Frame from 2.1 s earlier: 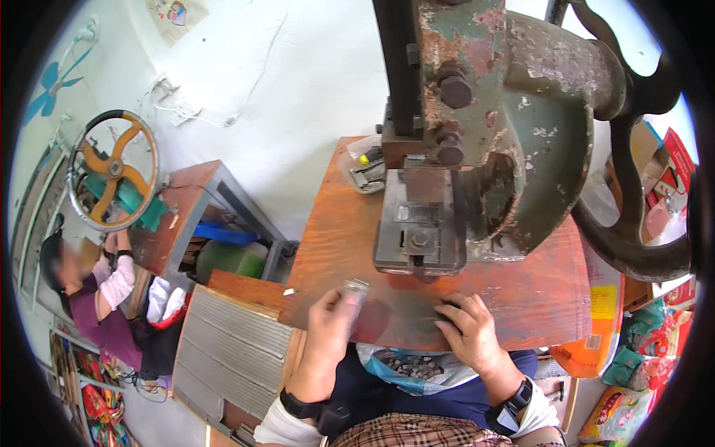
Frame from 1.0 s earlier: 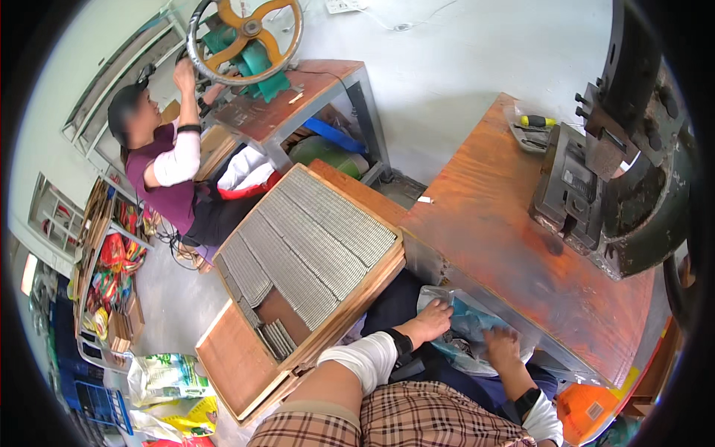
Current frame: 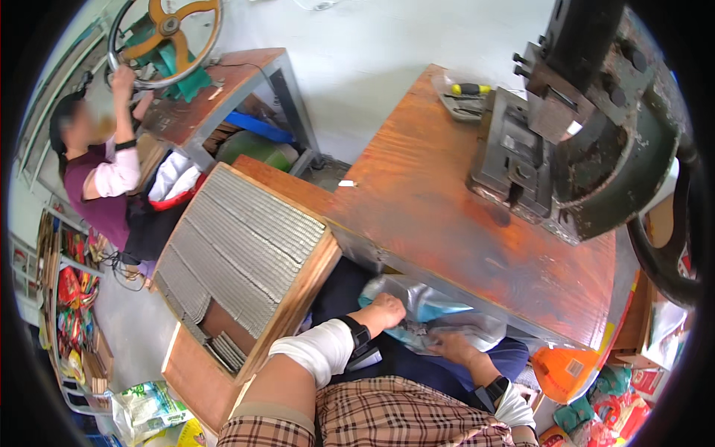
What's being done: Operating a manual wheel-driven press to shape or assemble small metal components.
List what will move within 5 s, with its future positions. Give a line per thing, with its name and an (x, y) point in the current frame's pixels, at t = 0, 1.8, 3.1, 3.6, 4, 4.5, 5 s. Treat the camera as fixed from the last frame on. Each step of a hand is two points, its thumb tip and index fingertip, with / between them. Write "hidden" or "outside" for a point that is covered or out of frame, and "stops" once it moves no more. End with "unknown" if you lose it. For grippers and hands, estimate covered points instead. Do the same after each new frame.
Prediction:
blue and clear plastic bag of metal parts: (431, 317) (426, 302) stops
left hand: (398, 313)/(398, 307) (231, 366)/(238, 353) (250, 359)/(242, 338) (237, 341)/(224, 326) (231, 352)/(244, 334) (248, 359)/(239, 346) (245, 358)/(240, 344)
right hand: (430, 347)/(431, 333) (429, 339)/(427, 321) stops

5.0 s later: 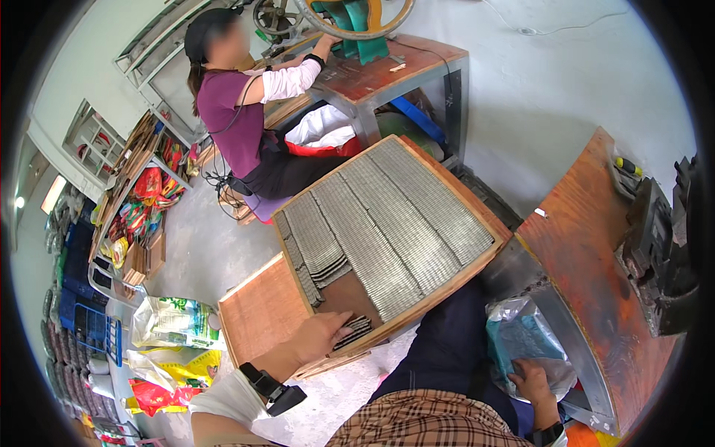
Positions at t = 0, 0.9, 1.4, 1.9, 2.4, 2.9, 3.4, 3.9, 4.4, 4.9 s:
blue and clear plastic bag of metal parts: (527, 346) (525, 347) (523, 347) (522, 348) (524, 346) (527, 345) (528, 345) (530, 346) (527, 360) (524, 364)
stack of metal strips: (352, 331) (354, 330) (354, 330) (354, 330) (354, 330) (355, 321) (352, 318) (352, 291) (639, 225) (658, 228)
small bunch of metal strips: (308, 286) (308, 283) (310, 289) (302, 294) (338, 309) hidden hidden hidden hidden hidden
left hand: (349, 334)/(349, 318) (324, 296)/(304, 288) (320, 294)/(299, 294) (311, 295)/(299, 295) (339, 324)/(335, 305) (351, 335)/(353, 303) (348, 331)/(349, 301) (347, 311)/(340, 286) (623, 240)/(612, 219) (657, 231)/(654, 219)
right hand: (510, 377)/(516, 362) (500, 371)/(505, 355) (502, 372)/(508, 355) (503, 375)/(508, 359) (504, 377)/(508, 362) (505, 376)/(509, 362) (505, 377)/(511, 363) (508, 378)/(517, 364) (523, 390)/(534, 372) (522, 393)/(535, 376)

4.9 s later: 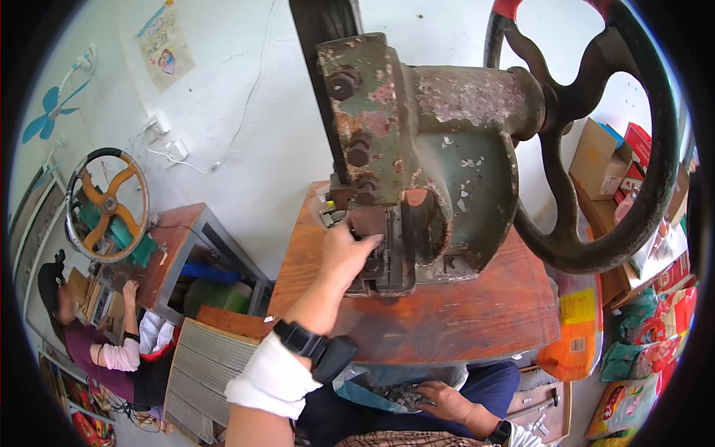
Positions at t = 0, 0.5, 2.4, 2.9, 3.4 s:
black press handwheel with red grip: (564, 108) (564, 108) hidden (557, 92) (562, 105)
stack of metal strips: (363, 235) (381, 243) (390, 243) (374, 249) (377, 246)
left hand: (374, 231)/(369, 223) (363, 237)/(370, 214) (364, 247)/(366, 221) (358, 250)/(364, 225) (382, 266)/(376, 222)
right hand: (415, 408)/(414, 390) (385, 263)/(403, 236) unknown

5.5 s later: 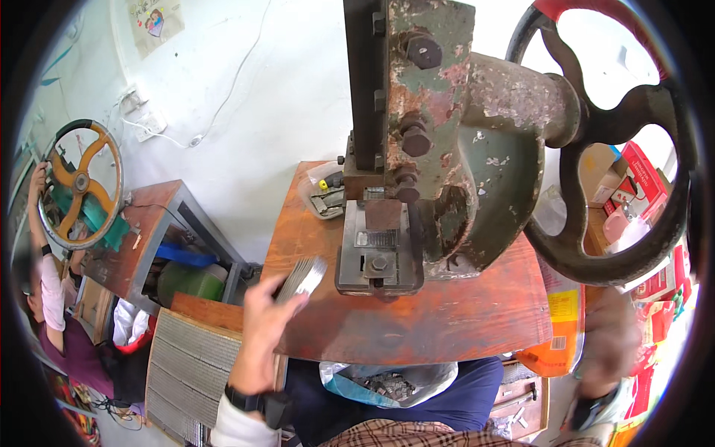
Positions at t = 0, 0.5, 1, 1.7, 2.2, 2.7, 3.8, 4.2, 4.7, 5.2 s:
blue and clear plastic bag of metal parts: (389, 383) (389, 383) (389, 383) (389, 383) (389, 383) (392, 392) (387, 376) (385, 370) (388, 369) (369, 381)
stack of metal strips: (302, 279) (385, 335) (385, 331) (367, 328) (371, 394) hidden hidden hidden hidden hidden
flat ribbed metal strip: hidden hidden hidden hidden hidden hidden (213, 429) (219, 438) (217, 432) outside
left hand: (308, 297)/(301, 279) (380, 353)/(363, 304) (382, 351)/(361, 301) (370, 320)/(366, 333) (388, 405)/(371, 403) (375, 396)/(369, 383) (293, 405)/(287, 403) (221, 446)/(211, 441) (224, 445)/(219, 439) outside
right hand: (585, 347)/(583, 330) (405, 358)/(395, 324) (402, 354)/(390, 323) (422, 338)/(425, 313) (433, 368)/(431, 352) (404, 420)/(389, 414) (424, 405)/(411, 386) (411, 395)/(396, 383) (413, 397)/(400, 384) (389, 400)/(376, 385)

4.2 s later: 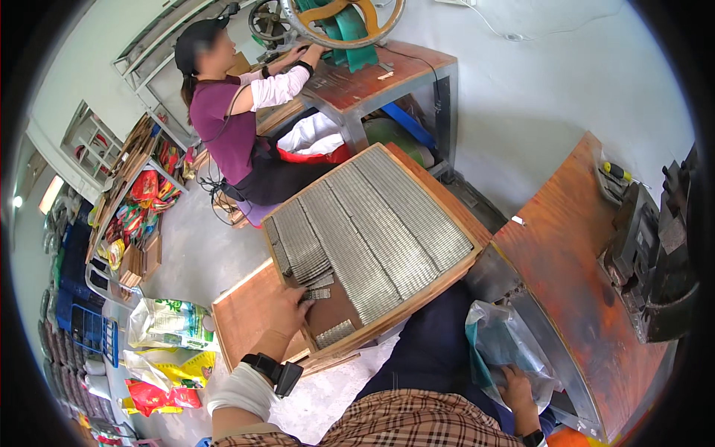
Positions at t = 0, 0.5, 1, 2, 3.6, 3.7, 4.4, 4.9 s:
blue and clear plastic bag of metal parts: (509, 351) (510, 352) (508, 351) (487, 328) (513, 336) (515, 340) (522, 364) (522, 371)
flat ribbed metal strip: (317, 294) (321, 288) (338, 324) hidden hidden hidden hidden hidden
stack of metal strips: (313, 270) (313, 270) (313, 270) (319, 270) (315, 265) (313, 265) (429, 235) (634, 219)
left hand: (311, 303)/(306, 292) (315, 304)/(316, 295) (330, 331)/(331, 326) (314, 288)/(312, 261) (333, 299)/(321, 280) (328, 300)/(317, 282) (442, 251)/(436, 234) (636, 244)/(628, 224)
right hand: (497, 389)/(501, 369) (495, 391)/(500, 372) (495, 379)/(501, 359) (349, 330)/(345, 328) (470, 351)/(471, 339) (468, 351)/(469, 340) (487, 374)/(492, 364) (520, 396)/(528, 387)

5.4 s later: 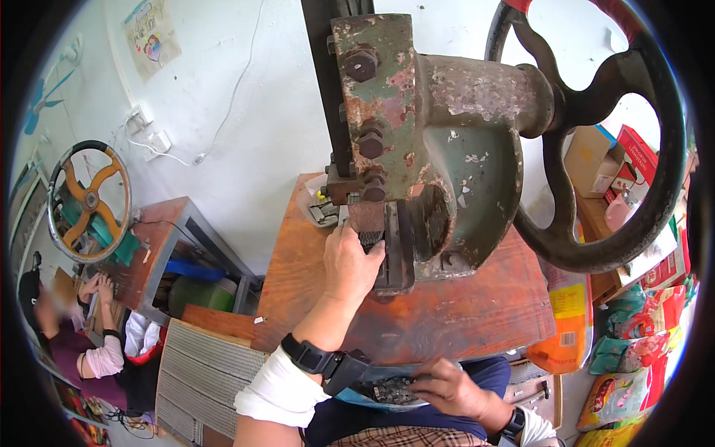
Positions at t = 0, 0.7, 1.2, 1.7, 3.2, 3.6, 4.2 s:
stack of metal strips: (369, 237) (378, 243) (379, 243) (390, 242) (379, 242) (353, 228) (312, 358)
left hand: (383, 249)/(366, 229) (358, 234)/(355, 209) (364, 239)/(369, 217) (371, 244)/(374, 219) (391, 263)/(377, 216) (364, 240)/(340, 225) (294, 345)/(325, 350)
right hand: (420, 392)/(415, 382) (374, 264)/(396, 219) (377, 260)/(396, 216) unknown

